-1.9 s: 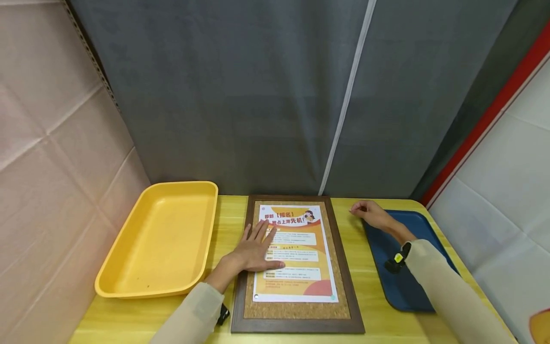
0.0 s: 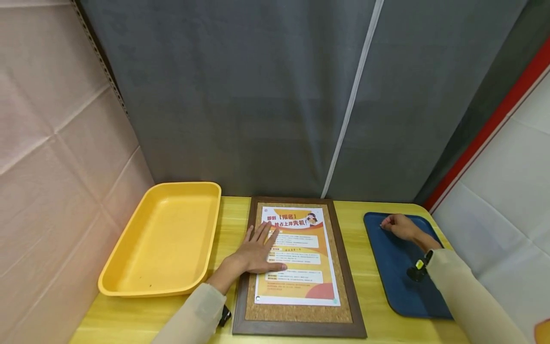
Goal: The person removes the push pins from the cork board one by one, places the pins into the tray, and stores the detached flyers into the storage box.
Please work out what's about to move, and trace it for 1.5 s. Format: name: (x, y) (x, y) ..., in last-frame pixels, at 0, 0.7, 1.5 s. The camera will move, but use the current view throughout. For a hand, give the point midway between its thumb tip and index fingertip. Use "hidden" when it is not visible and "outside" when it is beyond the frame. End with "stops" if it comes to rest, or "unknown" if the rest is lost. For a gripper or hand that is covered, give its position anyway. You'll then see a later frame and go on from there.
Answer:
right hand: (386, 229) (385, 224) (360, 214)

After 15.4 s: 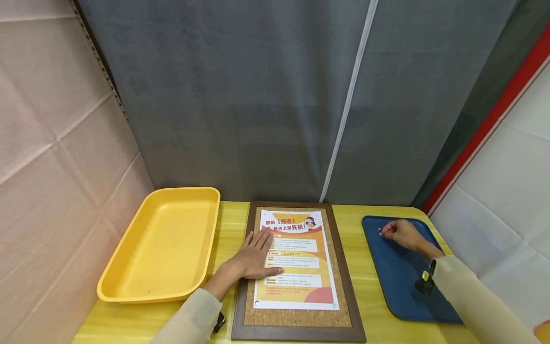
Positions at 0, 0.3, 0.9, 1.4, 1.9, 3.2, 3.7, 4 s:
right hand: (385, 237) (386, 236) (378, 233) (365, 236) (353, 244) (332, 283) (334, 298) (334, 301)

